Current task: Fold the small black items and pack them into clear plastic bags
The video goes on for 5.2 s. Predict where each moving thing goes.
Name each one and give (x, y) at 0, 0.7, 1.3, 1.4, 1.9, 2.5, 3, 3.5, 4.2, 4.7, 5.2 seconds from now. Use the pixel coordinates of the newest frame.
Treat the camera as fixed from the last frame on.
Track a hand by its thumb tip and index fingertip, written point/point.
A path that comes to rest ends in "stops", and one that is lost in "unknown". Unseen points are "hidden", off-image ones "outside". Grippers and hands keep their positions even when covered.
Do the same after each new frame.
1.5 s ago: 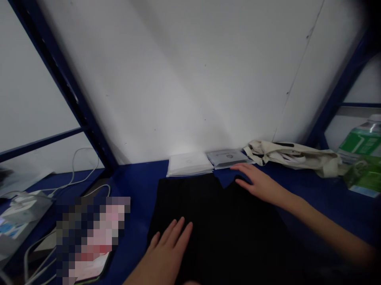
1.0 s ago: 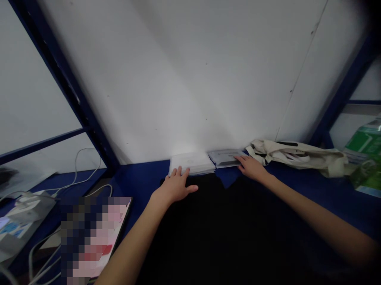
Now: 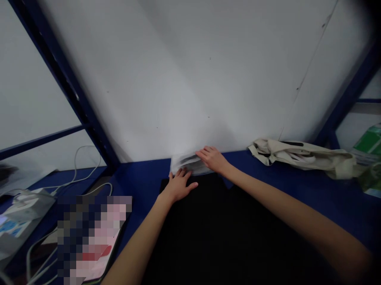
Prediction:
clear plastic bag: (192, 162) (194, 161) (193, 160) (192, 159) (192, 160) (194, 159) (196, 160) (198, 163) (192, 158) (192, 170) (192, 161)
small black garment: hidden hidden hidden hidden hidden hidden (195, 161) (196, 161) (192, 163) (195, 161) (203, 169)
left hand: (198, 183)/(192, 170) (198, 184)/(191, 166) (202, 173)/(200, 172) (206, 170)/(204, 170) (211, 165)/(211, 165) (173, 166)/(173, 167) (179, 171)/(183, 171) (186, 170)/(189, 156) (187, 171)/(191, 156) (180, 168)/(183, 158) (180, 171)/(188, 170)
right hand: (203, 159)/(197, 155) (217, 164)/(215, 161) (218, 164)/(214, 164) (218, 164)/(215, 164) (218, 165)/(215, 166) (218, 164)/(215, 165) (218, 164)/(214, 163) (218, 160)/(214, 158) (195, 167)/(190, 161) (205, 164)/(198, 159) unknown

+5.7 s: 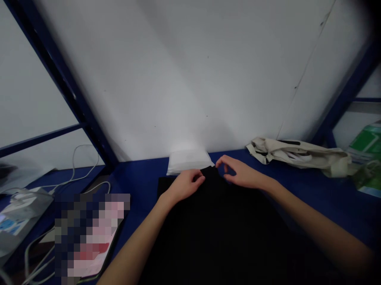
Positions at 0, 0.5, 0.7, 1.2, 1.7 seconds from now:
small black garment: (210, 178) (203, 178) (192, 182) (189, 195) (205, 199)
left hand: (204, 177)/(203, 183) (208, 175)/(207, 178) (183, 181)/(184, 179) (165, 195)/(165, 194) (164, 191)/(158, 186)
right hand: (227, 177)/(217, 172) (211, 184)/(207, 183) (216, 186)/(203, 180) (210, 189)/(199, 191) (254, 180)/(252, 186)

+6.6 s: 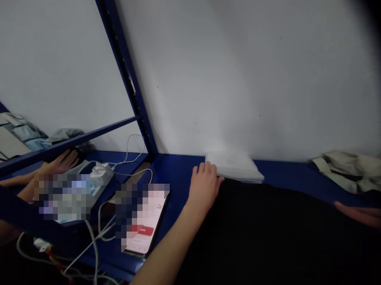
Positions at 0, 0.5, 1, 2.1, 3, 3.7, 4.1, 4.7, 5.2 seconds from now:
small black garment: (274, 218) (277, 219) (269, 212) (236, 209) (236, 211) (261, 194) (258, 197) (272, 206) (276, 181)
left hand: (223, 179)/(217, 170) (251, 214)/(248, 192) (255, 212)/(253, 189) (230, 201)/(231, 194) (200, 205)/(208, 201) (296, 244)/(292, 230) (304, 240)/(310, 226) (275, 209)/(295, 214) (240, 172)/(247, 169)

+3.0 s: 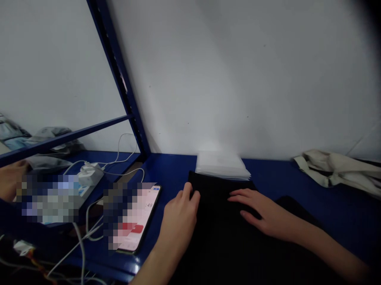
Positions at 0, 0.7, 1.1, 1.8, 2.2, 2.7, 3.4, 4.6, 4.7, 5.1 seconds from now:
clear plastic bag: (221, 164) (221, 164) (221, 164) (221, 164) (221, 164) (225, 165) (225, 176) (225, 169) (228, 169) (229, 167)
small black garment: (221, 206) (243, 189) (241, 192) (253, 200) (257, 177) (288, 166) (280, 165) (227, 189) (228, 186) (230, 177)
left hand: (188, 201)/(197, 197) (271, 232)/(269, 220) (278, 229)/(284, 215) (255, 202)/(271, 205) (225, 169)/(232, 166) (212, 172)/(221, 166) (221, 190)/(233, 187) (216, 193)/(244, 175) (217, 192)/(247, 176) (229, 192)/(243, 171)

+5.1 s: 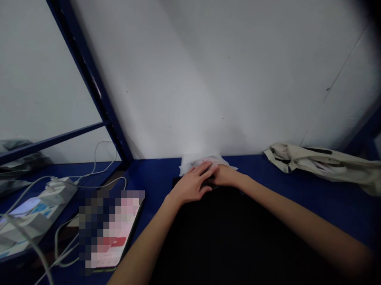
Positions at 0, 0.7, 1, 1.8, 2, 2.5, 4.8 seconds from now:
clear plastic bag: (208, 165) (212, 165) (210, 164) (221, 168) (218, 170) (241, 156) (259, 162)
small black garment: (210, 175) (219, 164) (220, 162) (223, 169) hidden hidden hidden
left hand: (208, 188)/(218, 167) (199, 176)/(202, 177) (200, 175)/(208, 176) (201, 172)/(208, 172) (206, 175)/(213, 176) (202, 181)/(201, 168) unknown
right hand: (206, 181)/(200, 174) (209, 179)/(207, 175) (211, 173)/(210, 175) (246, 173)/(242, 168) (232, 178)/(222, 164) (255, 163)/(244, 152) unknown

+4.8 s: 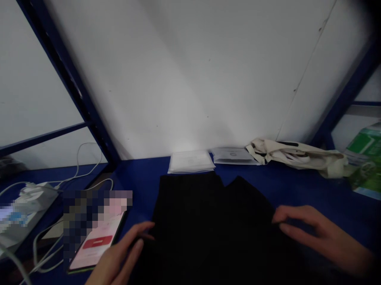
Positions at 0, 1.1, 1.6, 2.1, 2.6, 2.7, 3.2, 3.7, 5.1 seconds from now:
small black garment: hidden (214, 208) (214, 203) (198, 193) (193, 204) (194, 204) (190, 203) (198, 191) (207, 178)

